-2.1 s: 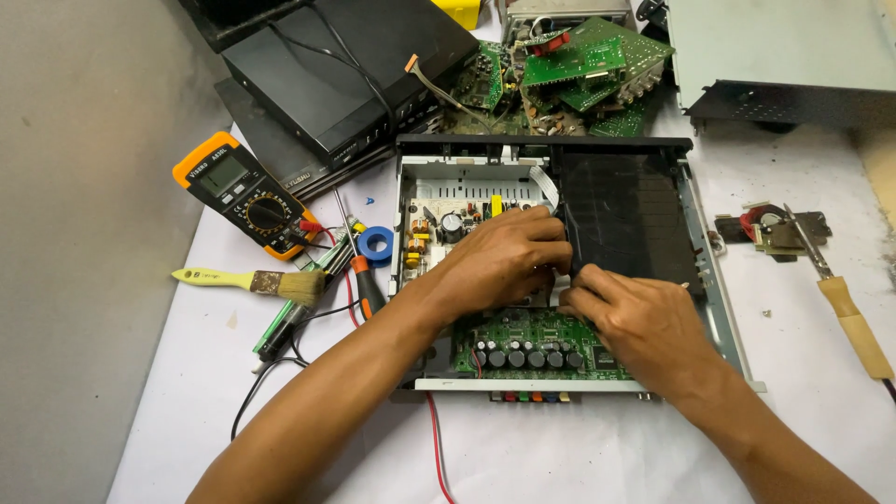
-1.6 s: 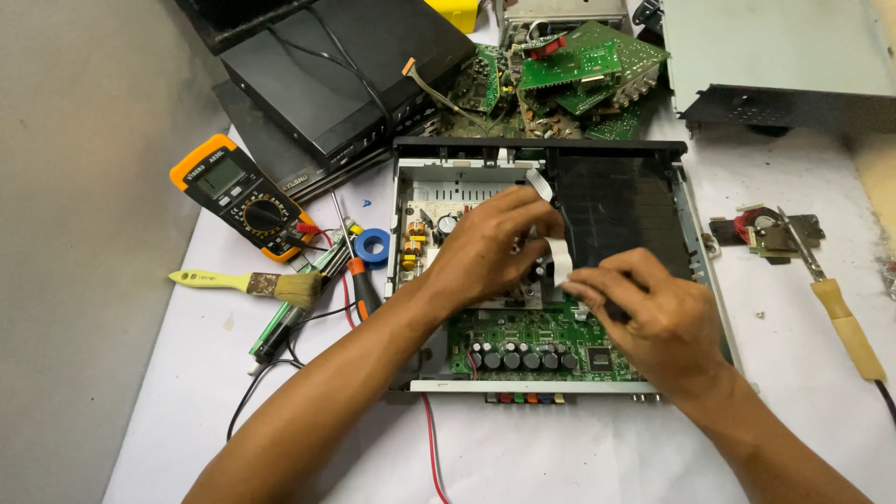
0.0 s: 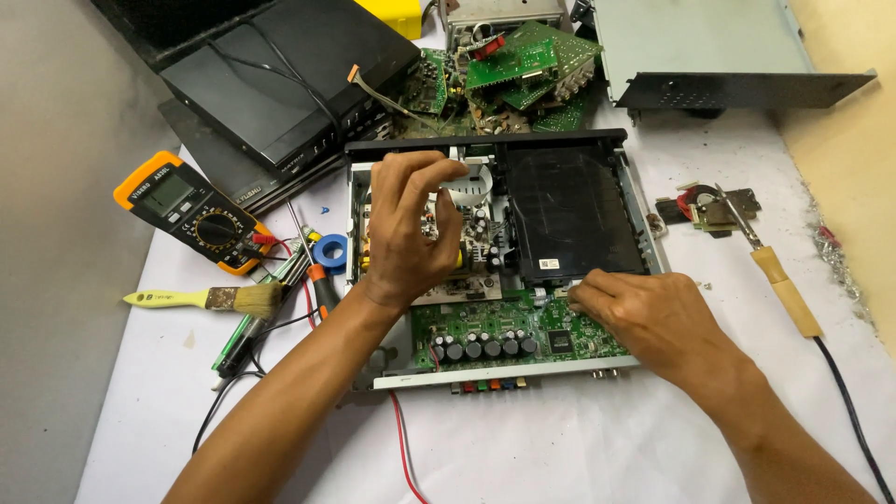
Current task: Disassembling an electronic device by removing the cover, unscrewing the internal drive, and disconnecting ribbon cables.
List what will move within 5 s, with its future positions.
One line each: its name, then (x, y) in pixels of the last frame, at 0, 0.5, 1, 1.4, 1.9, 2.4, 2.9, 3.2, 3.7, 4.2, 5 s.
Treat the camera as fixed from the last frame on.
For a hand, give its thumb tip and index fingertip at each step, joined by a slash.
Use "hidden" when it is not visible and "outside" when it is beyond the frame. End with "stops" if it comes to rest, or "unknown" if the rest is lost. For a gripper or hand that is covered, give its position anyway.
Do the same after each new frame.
black-handled screwdriver: hidden hidden (662, 291) hidden hidden hidden hidden (760, 232) (680, 206) (664, 209) (668, 208)
left hand: (438, 197)/(466, 165) (449, 199)/(472, 186) (460, 206)/(477, 197) (460, 203)/(467, 195) (471, 216)/(477, 212) (508, 276)/(504, 247) (498, 272)/(495, 254) stops
right hand: (585, 295)/(587, 301) (596, 298)/(598, 299) (628, 288)/(631, 267) (612, 286)/(605, 241) (613, 277)/(589, 247) (614, 275)/(596, 249) (629, 276)/(625, 238) (737, 217)/(756, 183) (662, 202)/(677, 191) (645, 213)/(659, 199) (649, 211)/(662, 200)

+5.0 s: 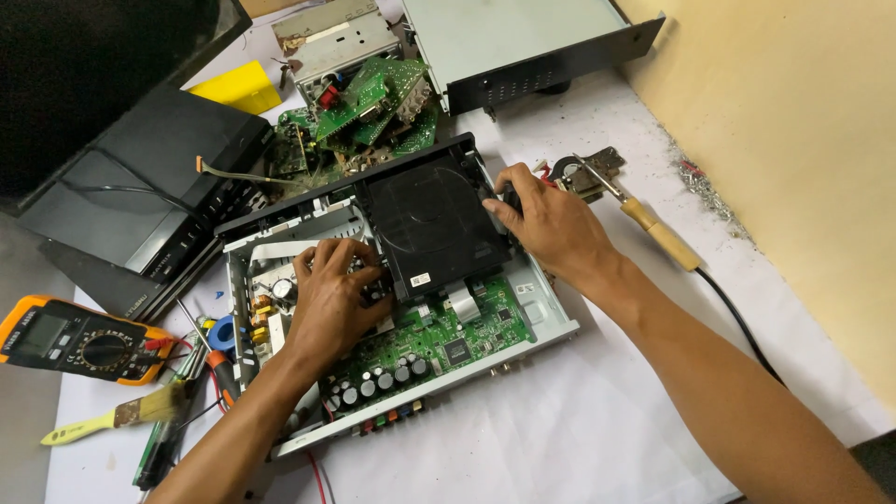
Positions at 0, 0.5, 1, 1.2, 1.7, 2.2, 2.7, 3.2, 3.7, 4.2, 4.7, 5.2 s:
black-handled screwdriver: (510, 199) (502, 207) (506, 203) (506, 202) (506, 204) (507, 211) (508, 208) (508, 204) (509, 200) (507, 224) hidden hidden
right hand: (491, 208)/(505, 192) (485, 224)/(493, 202) (487, 220)/(497, 199) (488, 219)/(499, 198) (488, 219)/(497, 198) (484, 229)/(505, 205) (500, 228)/(481, 197) (488, 209)/(467, 184) (488, 205)/(480, 186) (495, 224)/(475, 210) (496, 271)/(450, 229) (491, 269)/(454, 237)

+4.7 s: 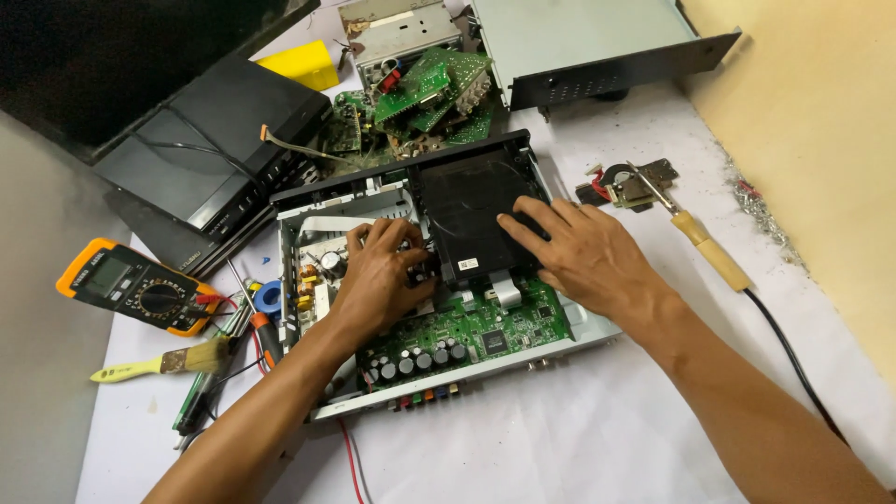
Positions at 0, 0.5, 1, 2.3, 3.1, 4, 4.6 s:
left hand: (432, 284)/(422, 269) (431, 285)/(427, 266) (404, 240)/(410, 213) (405, 190)/(417, 161) (521, 155)/(524, 159) (530, 151)/(535, 154) (496, 137)/(484, 133)
right hand: (542, 268)/(505, 221) (536, 266)/(504, 230) (533, 273)/(501, 234) (546, 270)/(508, 232) (537, 268)/(510, 236) (534, 271)/(516, 238) (543, 278)/(530, 250)

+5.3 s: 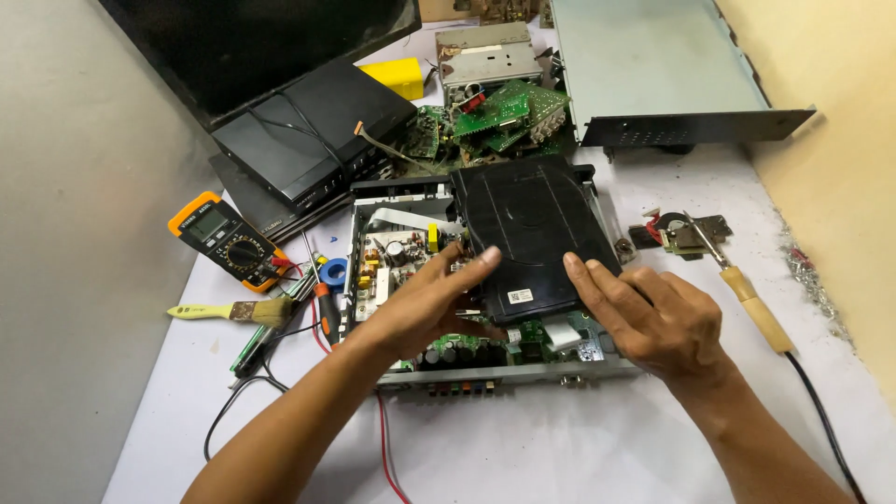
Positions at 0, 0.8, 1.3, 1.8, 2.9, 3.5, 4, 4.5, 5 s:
black optical disc drive: (532, 235) (518, 214) (524, 218) (551, 238) (593, 244) (582, 244) (425, 138) (385, 182) (393, 192)
black-handled screwdriver: hidden hidden hidden (635, 270) (658, 268) (656, 267) hidden hidden hidden
left hand: (500, 233)/(487, 250) (477, 250)/(483, 222) (491, 257)/(493, 222) (501, 308)/(496, 262) (502, 314)/(502, 259) (485, 288)/(491, 238) (386, 203)/(385, 187) (356, 233)/(353, 232) (360, 229)/(359, 229)
right hand: (597, 272)/(571, 265) (614, 245)/(603, 241) (611, 251)/(601, 254) (602, 258)/(596, 258) (613, 250)/(636, 279) (622, 266)/(639, 283) (671, 297)/(680, 315) (488, 309)/(473, 314) (465, 311)/(459, 318)

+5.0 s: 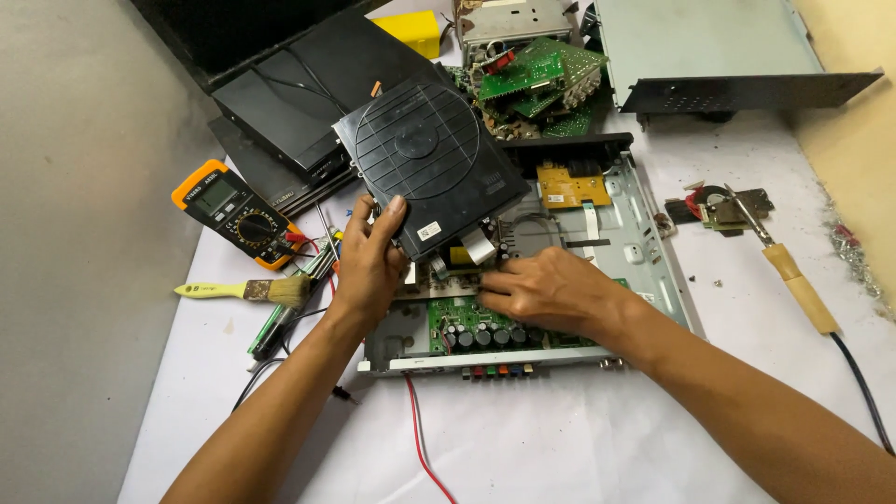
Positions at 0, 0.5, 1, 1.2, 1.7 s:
black optical disc drive: (430, 162) (436, 164) (442, 167) (445, 162) outside
left hand: (395, 204)/(390, 204) (403, 208)/(398, 206) (406, 200)/(393, 217) (408, 194)/(399, 211) outside/(586, 13)
right hand: (503, 292)/(496, 300) (504, 295)/(497, 297) (706, 287)/(714, 288) (711, 297)/(707, 308) (689, 287)/(704, 279)

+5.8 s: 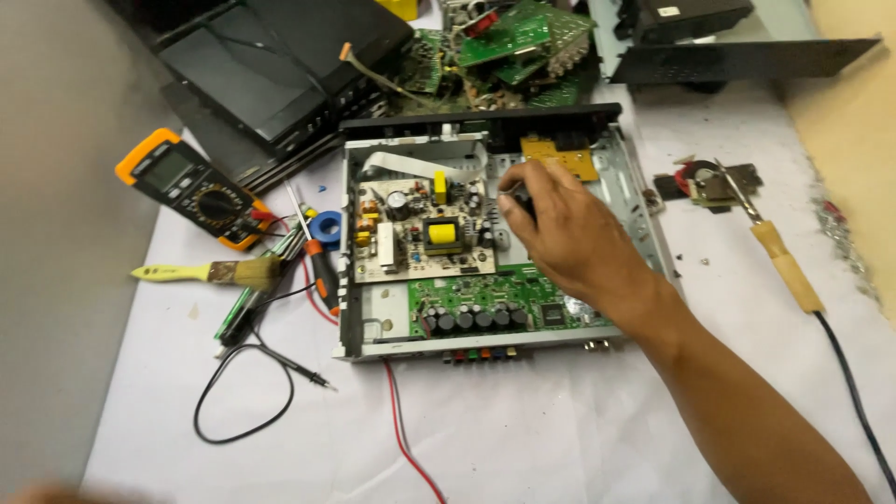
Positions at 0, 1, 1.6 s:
black-handled screwdriver: (519, 199) (340, 236) (343, 235)
left hand: (192, 454)/(186, 451) (321, 250)/(304, 240) (334, 254)/(336, 248)
right hand: (500, 209)/(507, 189) (314, 237)/(332, 228) (317, 233)/(332, 231)

